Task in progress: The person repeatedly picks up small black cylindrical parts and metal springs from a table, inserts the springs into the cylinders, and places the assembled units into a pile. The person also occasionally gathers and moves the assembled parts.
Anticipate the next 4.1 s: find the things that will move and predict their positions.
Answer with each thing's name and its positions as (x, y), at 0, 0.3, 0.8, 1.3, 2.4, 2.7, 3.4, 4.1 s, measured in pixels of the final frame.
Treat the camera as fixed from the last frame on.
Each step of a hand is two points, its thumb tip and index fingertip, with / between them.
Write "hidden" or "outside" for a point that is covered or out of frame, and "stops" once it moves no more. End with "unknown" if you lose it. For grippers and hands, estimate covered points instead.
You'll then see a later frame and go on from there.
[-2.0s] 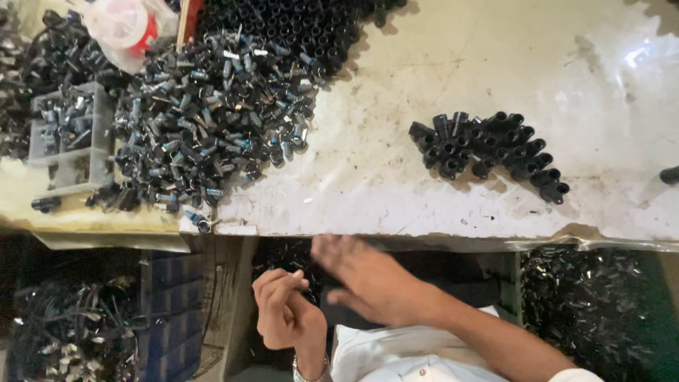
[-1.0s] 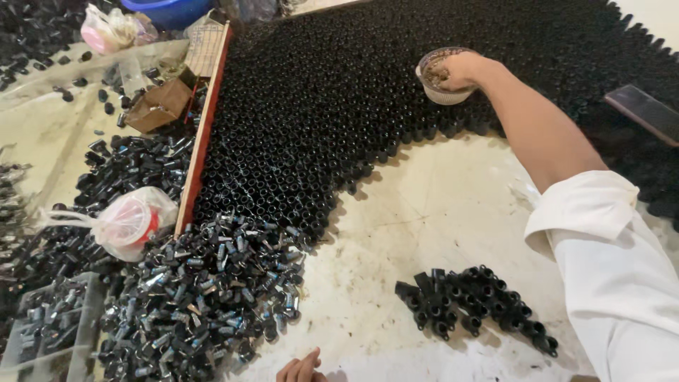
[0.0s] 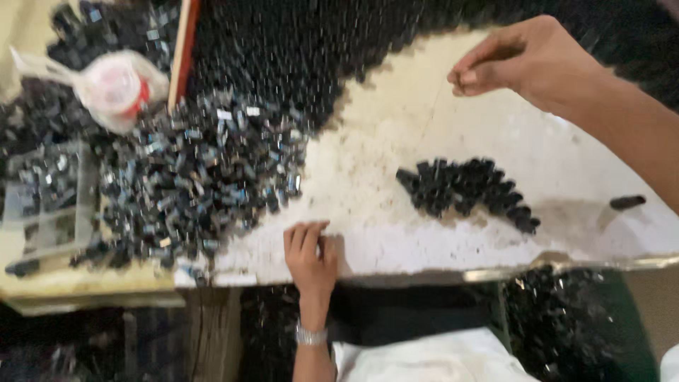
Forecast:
bunch of small brass springs: (456, 83) (432, 234) (409, 233) (416, 234) stops
lock cylinder with key: hidden hidden (345, 220) (360, 231) (433, 289) (439, 291) (468, 274) hidden
black cylindrical housing: hidden hidden hidden hidden hidden hidden (416, 238) (411, 301)
left hand: (321, 238)/(325, 224) (299, 200)/(291, 180) (351, 233)/(339, 222) (366, 236)/(357, 222) (422, 287)/(431, 286) (432, 305)/(430, 290) (424, 243)/(423, 221) (391, 306)/(380, 269)
right hand: (470, 78)/(464, 72) (432, 235)/(419, 224) (430, 244)/(414, 239) (426, 254)/(423, 245) (445, 287)/(450, 283) (445, 294)/(448, 277) (481, 285)/(470, 272) (424, 299)/(422, 287)

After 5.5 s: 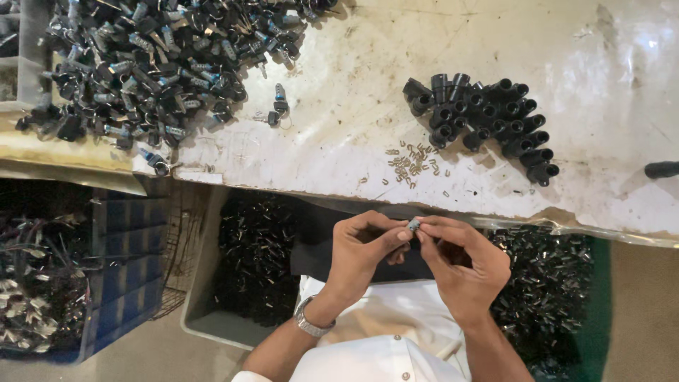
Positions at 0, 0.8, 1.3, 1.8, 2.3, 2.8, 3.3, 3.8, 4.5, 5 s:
lock cylinder with key: (413, 226) (494, 223) hidden hidden hidden hidden hidden hidden hidden hidden
lock cylinder with key: (279, 105) (279, 105) (279, 105) (279, 105) (308, 108) (426, 214) (450, 220) (468, 232) (464, 224) hidden
black cylindrical housing: (440, 137) (435, 154) (429, 231) hidden hidden hidden hidden hidden hidden hidden
black cylindrical housing: hidden hidden hidden hidden hidden (420, 104) (420, 104) (420, 104) (428, 188) (426, 241)
left hand: (404, 233)/(404, 229) (444, 162)/(440, 141) (412, 236)/(434, 191) (283, 229)/(290, 207) (316, 119)/(307, 105) (415, 231)/(419, 212) (431, 238)/(451, 221) (460, 245)/(474, 232) (420, 188)/(435, 168) (415, 245)/(444, 196)
right hand: (424, 236)/(430, 227) (492, 229)/(477, 215) (437, 248)/(434, 243) (436, 203)/(445, 176) (453, 217)/(457, 208) (435, 222)/(443, 217) (456, 228)/(464, 221) (468, 234)/(467, 216) (476, 235)/(466, 213) (433, 250)/(431, 245)

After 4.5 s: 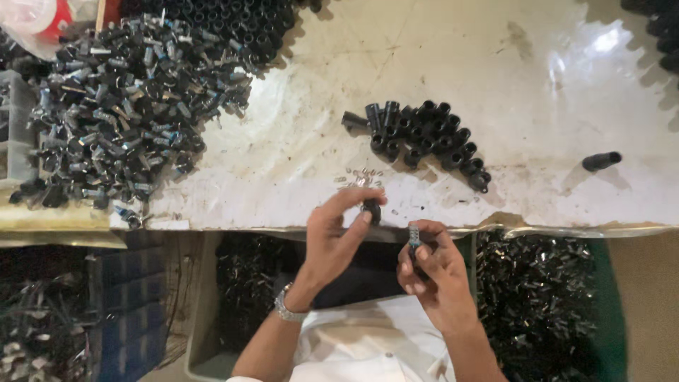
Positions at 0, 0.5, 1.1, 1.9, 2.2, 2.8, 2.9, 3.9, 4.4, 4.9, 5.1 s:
lock cylinder with key: hidden hidden hidden (255, 162) (268, 187) (375, 249) (384, 263) (399, 241) hidden hidden hidden
lock cylinder with key: hidden hidden hidden (261, 145) (261, 145) (261, 145) (261, 145) (261, 145) (261, 145) (261, 145) (277, 154)
black cylindrical housing: (371, 210) (383, 261) hidden hidden hidden hidden hidden hidden hidden hidden hidden
black cylindrical housing: hidden hidden hidden hidden hidden (376, 143) (376, 143) (361, 244) (368, 251) hidden hidden
left hand: (365, 211)/(376, 190) (372, 266)/(389, 215) (264, 230)/(276, 218) (256, 173)/(246, 162) (268, 189)/(265, 181) (369, 261)/(366, 251) (375, 268)/(371, 257) (374, 247)/(368, 235) (357, 256)/(361, 240) (269, 170)/(273, 149) (286, 162)/(281, 147)
right hand: (424, 249)/(417, 229) (395, 268)/(390, 263) (378, 230)/(381, 201) (401, 228)/(403, 219) (390, 234)/(392, 224) (389, 257)/(397, 246) (391, 262)/(398, 244) (410, 250)/(408, 242) (368, 252)/(373, 241) (390, 213)/(397, 204) (413, 226)/(417, 221)

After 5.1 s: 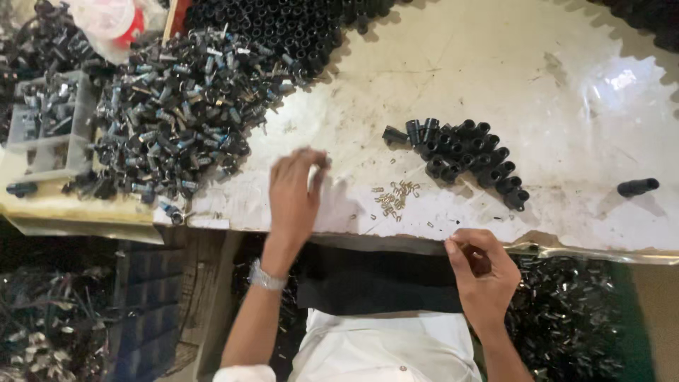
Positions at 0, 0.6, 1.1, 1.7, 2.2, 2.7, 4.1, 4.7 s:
lock cylinder with key: (321, 162) (402, 251) (417, 247) (484, 257) (453, 256) hidden hidden hidden
lock cylinder with key: hidden hidden hidden hidden hidden hidden (413, 245) (453, 249)
black cylindrical housing: hidden (435, 170) (435, 170) (435, 170) (436, 246) (386, 264) hidden hidden
left hand: (328, 171)/(325, 157) (405, 257)/(396, 241) (413, 259)/(409, 246) (433, 199)/(427, 179) (420, 251)/(441, 225) (369, 270)/(359, 235) (410, 260)/(404, 237) (426, 256)/(437, 230)
right hand: (448, 240)/(453, 235) (422, 254)/(425, 245) (426, 254)/(433, 253) (491, 258)/(486, 251) (461, 263)/(457, 252) (405, 260)/(404, 253) (423, 250)/(428, 247) (457, 248)/(456, 241)

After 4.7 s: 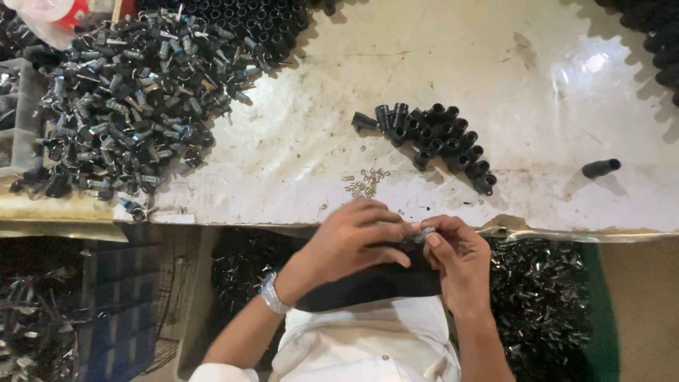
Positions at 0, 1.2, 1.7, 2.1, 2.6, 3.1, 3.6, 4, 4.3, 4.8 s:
lock cylinder with key: (423, 235) (387, 242) (397, 240) (409, 253) (410, 253) (377, 240) (397, 242) (406, 252) (418, 237) (395, 244)
black cylindrical housing: (364, 122) (364, 122) (364, 122) (364, 122) (364, 122) (364, 122) (364, 122) (364, 122) (350, 164) (365, 236)
left hand: (396, 244)/(405, 217) (388, 248)/(400, 233) (394, 254)/(397, 227) (403, 267)/(401, 243) (396, 268)/(399, 251) (380, 254)/(374, 232) (389, 261)/(387, 244) (386, 273)/(390, 249) (352, 177)/(342, 149) (368, 244)/(367, 214)
right hand: (428, 234)/(428, 227) (436, 259)/(437, 248) (472, 234)/(480, 212) (426, 261)/(431, 252) (418, 263)/(428, 255) (411, 231)/(417, 203) (408, 251)/(414, 246) (413, 251)/(408, 241) (424, 230)/(414, 228) (407, 251)/(403, 243)

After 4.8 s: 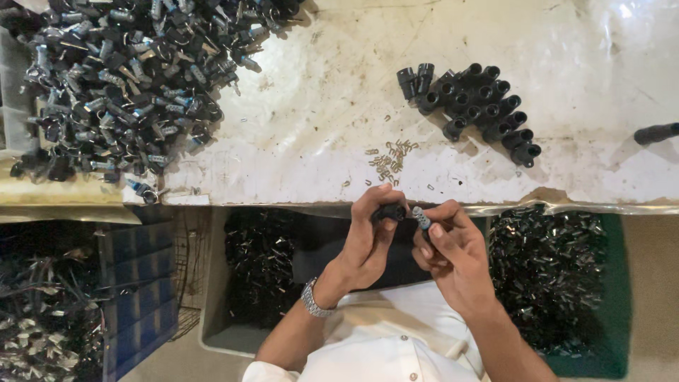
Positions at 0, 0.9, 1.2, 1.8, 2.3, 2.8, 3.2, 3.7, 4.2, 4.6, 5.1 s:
lock cylinder with key: hidden hidden hidden (403, 220) (421, 221) (443, 237) (470, 237) (447, 201) (485, 210) (462, 205) hidden
black cylindrical housing: (407, 83) (407, 83) (407, 83) (407, 83) (407, 83) (407, 83) (402, 83) (375, 143) (385, 126) stops
black cylindrical housing: (424, 77) (424, 77) (424, 77) (424, 77) (424, 77) (424, 77) (424, 77) (424, 77) (417, 77) (390, 137) hidden
left hand: (393, 221)/(393, 190) (279, 198)/(292, 188) (245, 66)/(247, 47) (393, 213)/(405, 213) (412, 230)/(416, 219) (406, 148)/(415, 132) (395, 102)/(409, 82) (387, 156)/(378, 129) (407, 103)/(419, 79) (382, 125)/(405, 120) (400, 236)/(424, 186)
right hand: (435, 227)/(430, 219) (398, 214)/(401, 190) (455, 208)/(460, 200) (424, 218)/(429, 211) (434, 229)/(441, 222) (451, 236)/(451, 226) (478, 230)/(471, 226) (454, 212)/(449, 190) (480, 223)/(482, 194) (471, 212)/(467, 199) (422, 229)/(436, 217)

